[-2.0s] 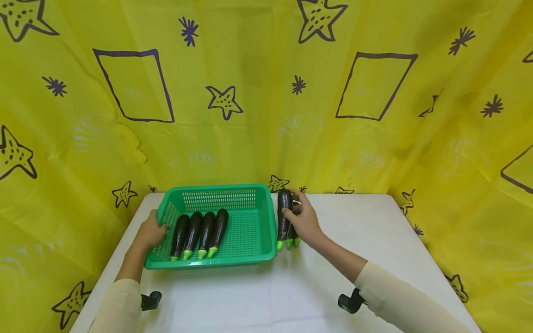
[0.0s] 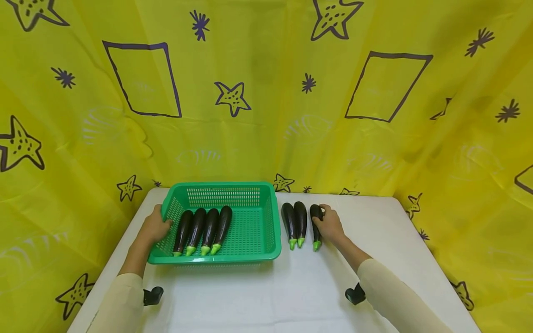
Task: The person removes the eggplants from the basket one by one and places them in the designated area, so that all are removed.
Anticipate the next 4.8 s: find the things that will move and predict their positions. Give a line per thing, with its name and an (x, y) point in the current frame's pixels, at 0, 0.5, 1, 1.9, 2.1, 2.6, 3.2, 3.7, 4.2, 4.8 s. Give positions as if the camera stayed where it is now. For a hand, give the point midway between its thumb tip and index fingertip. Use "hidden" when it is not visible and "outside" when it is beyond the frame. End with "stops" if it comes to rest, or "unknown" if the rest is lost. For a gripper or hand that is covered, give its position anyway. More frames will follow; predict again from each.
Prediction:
right hand: (323, 212) (324, 213) (320, 212) (318, 203) (313, 200) (287, 197) (254, 195) (240, 199) (237, 202) (229, 212)

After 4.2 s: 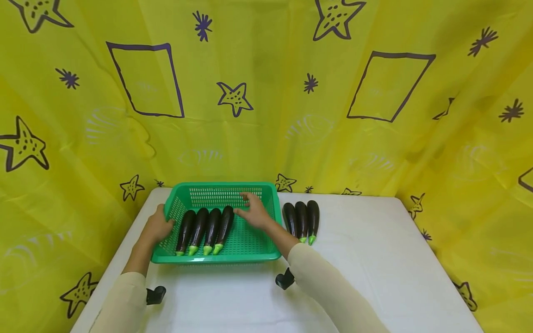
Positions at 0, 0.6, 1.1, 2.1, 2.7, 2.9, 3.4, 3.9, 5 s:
dark purple eggplant: (225, 228) (225, 228) (224, 229) (239, 228) (240, 228) (239, 228) (237, 228) (237, 228) (243, 222)
right hand: (240, 202) (231, 212) (229, 220) (241, 215) (238, 212) (237, 214) (236, 217) (238, 216) (244, 205)

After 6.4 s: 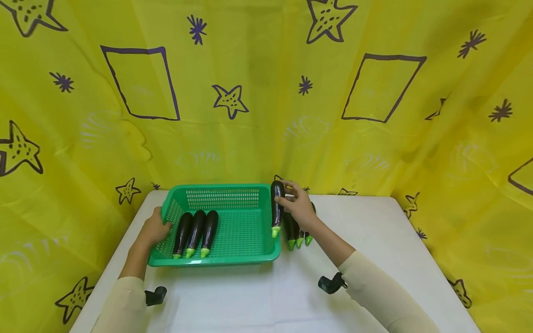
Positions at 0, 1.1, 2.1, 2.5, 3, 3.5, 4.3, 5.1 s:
dark purple eggplant: (277, 207) (315, 216) (323, 219) stops
right hand: (283, 190) (322, 200) (330, 205) (328, 206) (328, 207) (328, 207) (329, 207) (321, 196)

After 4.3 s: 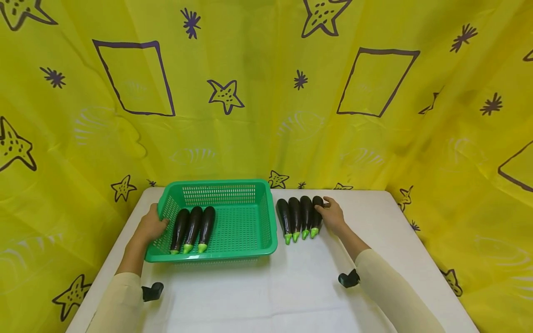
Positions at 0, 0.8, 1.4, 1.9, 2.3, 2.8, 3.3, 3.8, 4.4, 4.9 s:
right hand: (325, 202) (317, 191) (297, 189) (278, 194) (262, 198) (249, 197) (233, 197) (224, 197) (219, 203) (217, 210)

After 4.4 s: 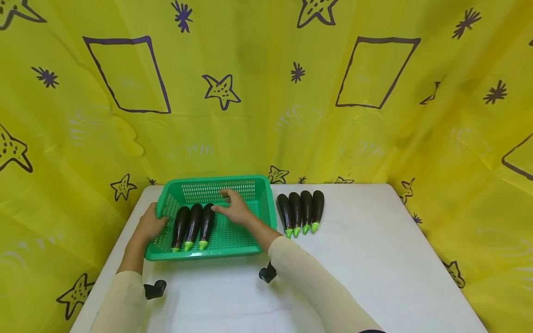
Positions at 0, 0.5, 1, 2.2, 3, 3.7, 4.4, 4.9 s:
dark purple eggplant: (207, 226) (207, 226) (206, 226) (217, 225) (225, 223) stops
right hand: (219, 200) (217, 207) (214, 215) (213, 218) (222, 215) stops

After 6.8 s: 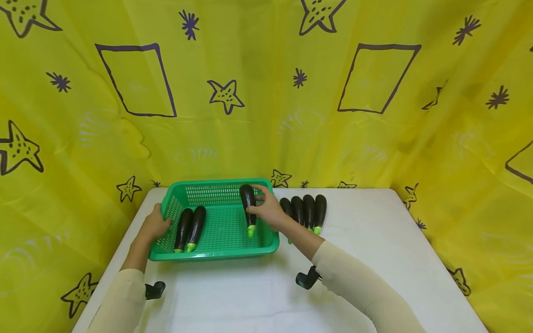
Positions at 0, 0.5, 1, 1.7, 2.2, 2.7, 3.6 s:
dark purple eggplant: (249, 208) (265, 193) (283, 193) (307, 201) (321, 203) (329, 205) (330, 215)
right hand: (254, 196) (271, 182) (291, 183) (315, 189) (328, 193) (338, 198) (341, 207)

